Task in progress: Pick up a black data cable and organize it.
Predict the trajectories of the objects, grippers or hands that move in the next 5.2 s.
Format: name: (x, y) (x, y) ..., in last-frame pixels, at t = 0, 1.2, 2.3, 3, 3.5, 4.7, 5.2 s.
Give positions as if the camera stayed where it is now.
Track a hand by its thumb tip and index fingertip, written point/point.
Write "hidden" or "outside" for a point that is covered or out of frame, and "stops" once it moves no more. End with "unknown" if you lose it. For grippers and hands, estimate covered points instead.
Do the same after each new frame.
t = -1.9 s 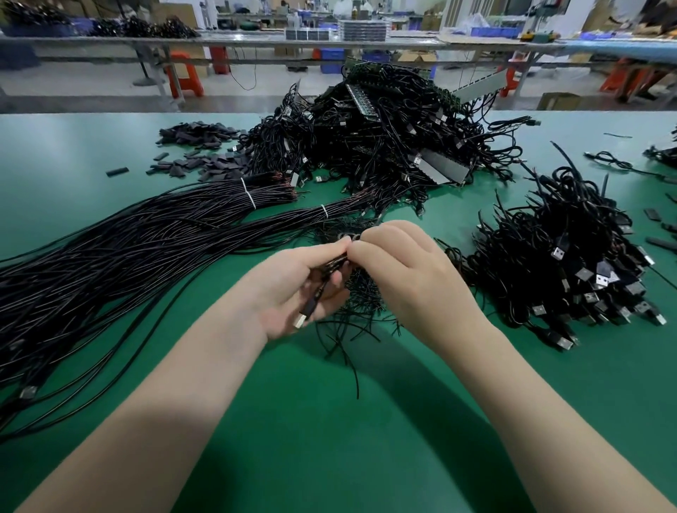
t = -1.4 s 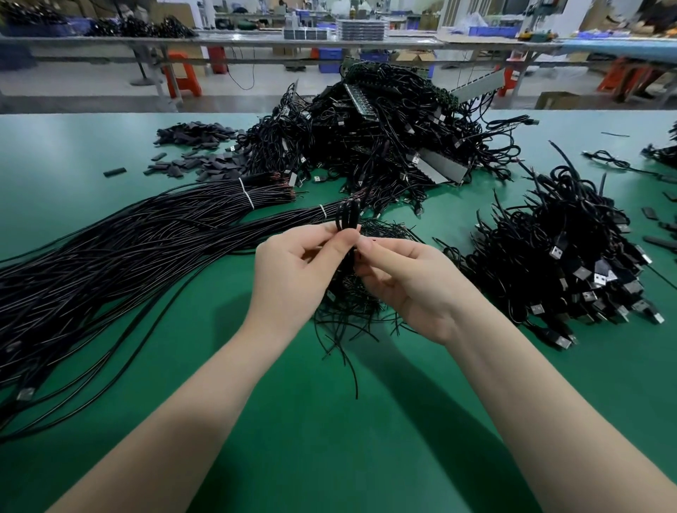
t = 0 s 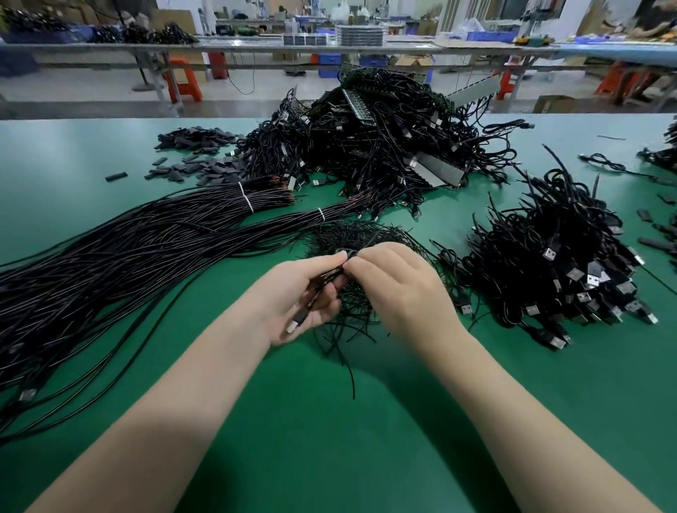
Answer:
black USB data cable: (328, 278) (333, 258) (343, 285) (355, 287) (368, 253) hidden hidden
left hand: (351, 260)/(350, 274) (337, 243)/(349, 252) (356, 257)/(370, 279) (367, 276)/(385, 288) (379, 277)/(388, 252) (298, 287)/(309, 258) (298, 285)/(313, 258)
right hand: (363, 257)/(355, 259) (347, 257)/(345, 259) (350, 269)/(344, 265) (355, 279)/(368, 269) (368, 241)/(357, 238) (507, 208)/(588, 187) (377, 251)/(386, 221)

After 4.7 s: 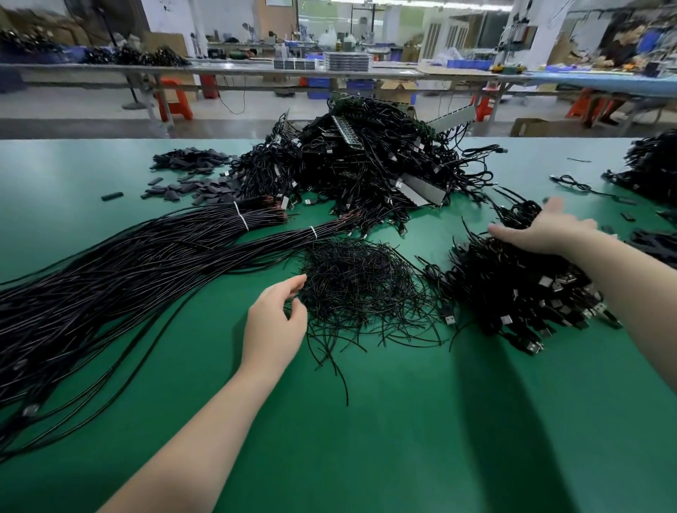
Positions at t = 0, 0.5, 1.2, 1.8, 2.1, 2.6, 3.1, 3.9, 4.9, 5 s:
black USB data cable: hidden hidden hidden (220, 225) (184, 270) (341, 242) (348, 221) (348, 257) (354, 253) (340, 229)
left hand: (295, 301)/(305, 273) (295, 299)/(309, 273) (197, 226)/(195, 229) (222, 229)/(224, 218) (183, 269)/(191, 277) (307, 253)/(325, 247) (352, 197)/(376, 203) (365, 229)/(385, 253) (362, 235)/(381, 250) (339, 200)/(371, 208)
right hand: (485, 226)/(555, 206) (369, 266)/(376, 239) (363, 303)/(357, 296) (238, 207)/(250, 194) (486, 127)/(492, 146) (374, 304)/(386, 244) (348, 233)/(343, 239) (381, 231)/(379, 257) (389, 225)/(372, 250) (360, 243)/(338, 259)

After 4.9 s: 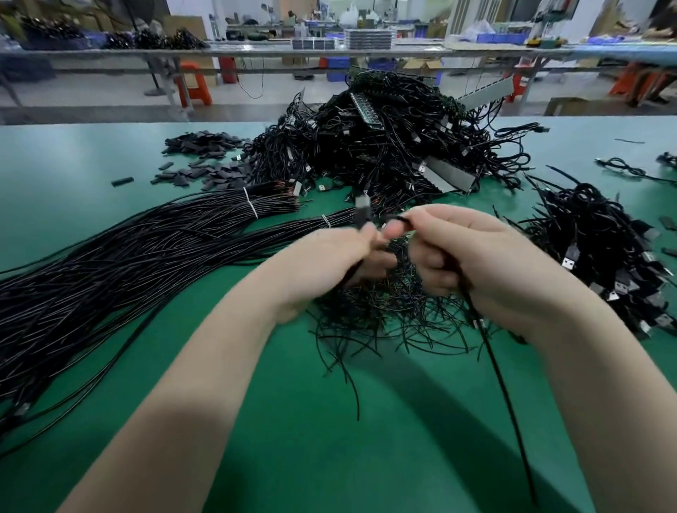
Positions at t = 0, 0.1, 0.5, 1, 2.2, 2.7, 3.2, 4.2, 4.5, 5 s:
black USB data cable: (365, 249) (349, 221) (352, 287) (345, 244) (385, 237) (420, 301) (412, 340) (306, 278) stops
thin black twist tie: hidden hidden hidden hidden hidden hidden hidden (400, 290) (407, 269) (440, 246)
left hand: (376, 227)/(397, 244) (349, 185)/(387, 196) (389, 280)/(381, 333) (351, 185)/(368, 205) (382, 213)/(399, 236) (398, 298)/(428, 239) (374, 327)/(373, 329) (311, 278)/(321, 279) (314, 279)/(323, 284) (315, 280)/(324, 287)
right hand: (408, 215)/(387, 246) (371, 237)/(344, 256) (398, 239)/(422, 279) (361, 285)/(352, 291) (368, 239)/(377, 277) (387, 268)/(407, 298) (389, 328)/(415, 337) (399, 281)/(398, 283) (407, 267)/(406, 272) (443, 236)/(451, 234)

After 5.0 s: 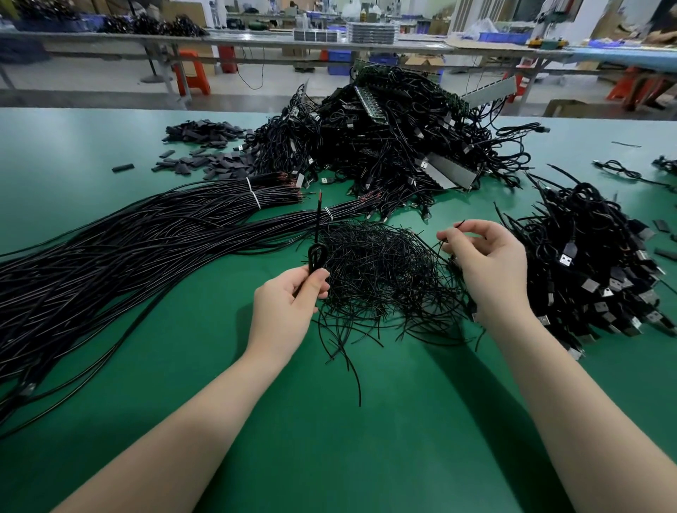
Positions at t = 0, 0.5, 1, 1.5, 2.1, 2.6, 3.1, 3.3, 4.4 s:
black USB data cable: (316, 269) (317, 270) (320, 273) (333, 265) (346, 277) (349, 287) (348, 289) (367, 304) (342, 243)
thin black twist tie: (444, 239) (443, 237) (440, 240) (425, 219) (359, 263) (354, 273) (356, 275) (364, 291) (350, 253)
left hand: (320, 269)/(330, 276) (321, 271)/(331, 279) (323, 270)/(333, 280) (339, 259)/(347, 274) (359, 276)/(343, 298) (346, 288)/(335, 307) (346, 285)/(342, 300) (361, 300)/(361, 299) (345, 242)/(363, 238)
right hand: (447, 229)/(455, 227) (439, 237)/(444, 231) (441, 232)/(448, 232) (423, 215)/(431, 213) (362, 253)/(368, 257) (355, 262)/(365, 270) (360, 262)/(368, 270) (360, 278)/(370, 284) (352, 246)/(347, 251)

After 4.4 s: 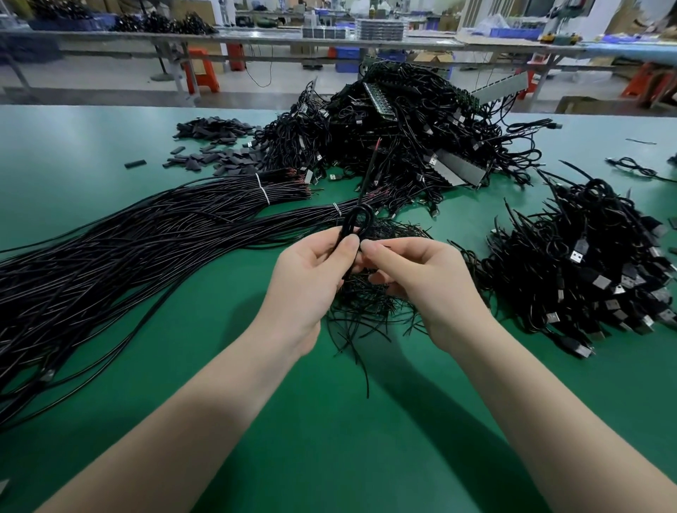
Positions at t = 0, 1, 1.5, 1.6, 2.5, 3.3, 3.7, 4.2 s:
black USB data cable: (351, 238) (362, 256) (363, 256) (361, 250) (354, 241) (360, 247) (357, 241) (352, 251)
thin black twist tie: (359, 248) (371, 247) (377, 247) (377, 242) (371, 231) (375, 238) (371, 229) (371, 242)
left hand: (354, 237)/(372, 233) (364, 255)/(373, 241) (364, 256)/(387, 238) (362, 250)/(381, 232) (362, 241)/(384, 229) (378, 251)/(391, 239) (366, 238)/(383, 236) (372, 244)/(386, 240)
right hand: (361, 241)/(356, 246) (370, 246)/(369, 257) (378, 247)/(377, 264) (380, 240)/(378, 255) (380, 235)/(383, 243) (377, 237)/(379, 241) (376, 232)/(378, 235) (371, 243)/(355, 245)

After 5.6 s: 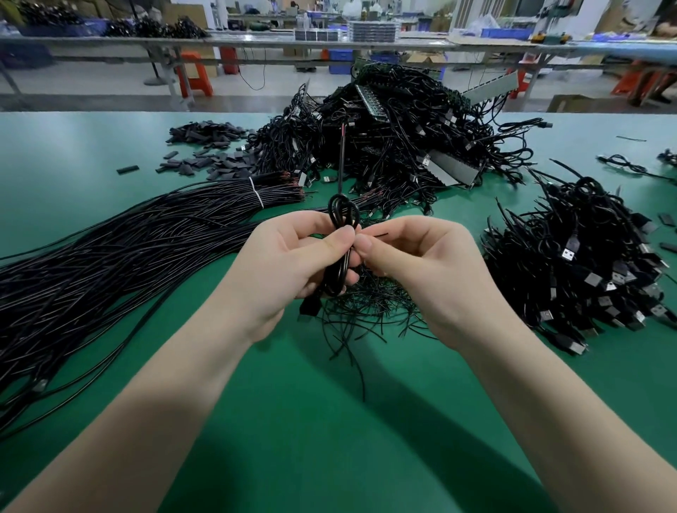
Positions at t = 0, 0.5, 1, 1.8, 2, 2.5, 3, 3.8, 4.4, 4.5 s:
black USB data cable: (340, 245) (335, 260) (338, 244) (340, 236) (341, 239) (330, 255) (341, 239) (331, 230) (321, 256) (329, 239)
thin black twist tie: (360, 238) (349, 245) (355, 243) (358, 227) (361, 234) (350, 240) (357, 234) (355, 228) (348, 241) (348, 229)
left hand: (359, 230)/(364, 241) (354, 235)/(368, 244) (353, 236)/(359, 235) (355, 228)/(368, 217) (355, 230)/(372, 222) (354, 229)/(373, 233) (354, 234)/(366, 222) (344, 215)/(355, 204) (348, 227)/(352, 234) (345, 217)/(355, 222)
right hand: (353, 241)/(353, 238) (381, 228)/(367, 229) (359, 247)/(354, 248) (362, 234)/(351, 261) (368, 243)/(356, 249) (366, 234)/(365, 239) (358, 240)/(346, 252) (366, 217)/(352, 233) (373, 226)/(367, 231) (361, 231)/(359, 221)

